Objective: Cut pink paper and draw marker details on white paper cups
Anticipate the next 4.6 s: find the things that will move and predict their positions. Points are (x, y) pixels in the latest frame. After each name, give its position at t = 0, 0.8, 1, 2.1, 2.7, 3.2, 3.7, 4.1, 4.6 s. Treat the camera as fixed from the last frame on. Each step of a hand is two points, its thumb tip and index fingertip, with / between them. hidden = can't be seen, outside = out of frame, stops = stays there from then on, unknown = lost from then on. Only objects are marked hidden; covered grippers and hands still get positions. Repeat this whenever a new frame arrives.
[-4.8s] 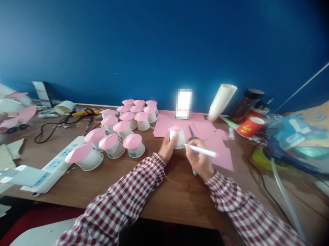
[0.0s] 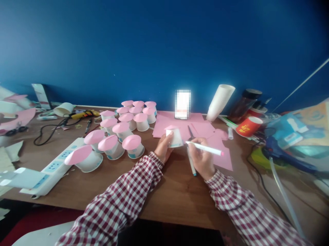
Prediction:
white marker with pink end: (205, 148) (203, 146) (202, 147) (206, 144) (203, 144) (203, 144) (206, 141) (203, 139) (200, 142)
white paper cup with pink roof: (174, 137) (175, 137) (176, 137) (170, 134) (168, 134) (143, 133) stops
left hand: (174, 131)/(177, 132) (171, 129)/(178, 132) (171, 129)/(178, 133) (168, 130)/(168, 129) (169, 133)/(166, 130) (165, 138)/(157, 130) (176, 149)/(175, 146) (184, 153)/(183, 159) (188, 161)/(183, 170)
right hand: (190, 144)/(191, 144) (189, 142)/(190, 144) (188, 143)/(189, 144) (194, 139)/(194, 141) (193, 139)/(192, 140) (193, 140)/(193, 141) (197, 138)/(196, 141) (197, 135)/(196, 141) (188, 140)/(193, 133)

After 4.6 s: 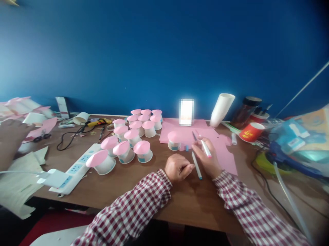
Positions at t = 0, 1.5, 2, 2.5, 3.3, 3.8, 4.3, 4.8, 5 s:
white marker with pink end: (205, 147) (168, 136) (195, 142) (201, 147) (200, 149) (199, 149) (200, 148) (203, 148) (204, 147)
white paper cup with pink roof: (133, 138) (133, 138) hidden hidden (132, 138) (131, 137) (143, 120) (184, 142) (186, 141)
left hand: (194, 165)/(189, 173) (194, 172)/(189, 172) (151, 129)/(147, 124) (152, 121)/(145, 116) (141, 127)/(137, 124) (138, 129)/(130, 131) (142, 119)/(142, 106) (185, 140)/(187, 121) (188, 140)/(186, 118)
right hand: (193, 145)/(197, 139) (157, 142)/(164, 131) (183, 142)/(188, 136) (190, 146)/(196, 140) (188, 149)/(193, 141) (189, 149)/(193, 141) (190, 148)/(194, 141) (190, 153)/(195, 138) (193, 150)/(197, 138)

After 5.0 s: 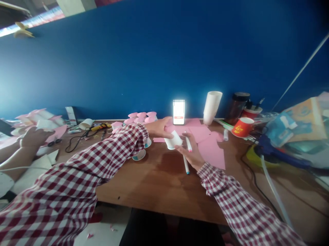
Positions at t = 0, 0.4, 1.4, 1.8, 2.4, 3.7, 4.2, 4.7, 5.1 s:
white marker with pink end: (188, 143) (192, 140) hidden hidden (154, 136) hidden (182, 139) (181, 141) (178, 145)
white paper cup with pink roof: (173, 139) (177, 131) (170, 144) (174, 151) (172, 148) (158, 134) (163, 133) stops
left hand: (173, 137)/(173, 117) (176, 135)/(171, 129) (174, 154)/(162, 137) (179, 164)/(167, 141) (177, 160)/(165, 140) (166, 144)/(156, 132) (161, 138)/(166, 136) (161, 136)/(166, 136) (165, 136)/(167, 136)
right hand: (176, 146)/(182, 135) (183, 138)/(187, 133) unknown

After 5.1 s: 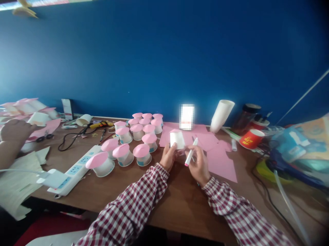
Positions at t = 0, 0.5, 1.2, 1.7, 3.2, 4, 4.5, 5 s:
white marker with pink end: (191, 152) (191, 152) (193, 151) (190, 151) (196, 155) (200, 154) (199, 153) (198, 154)
left hand: (177, 142)/(178, 142) (174, 139)/(183, 141) (174, 140)/(180, 138) (171, 140)/(179, 139) (176, 141)/(180, 143) stops

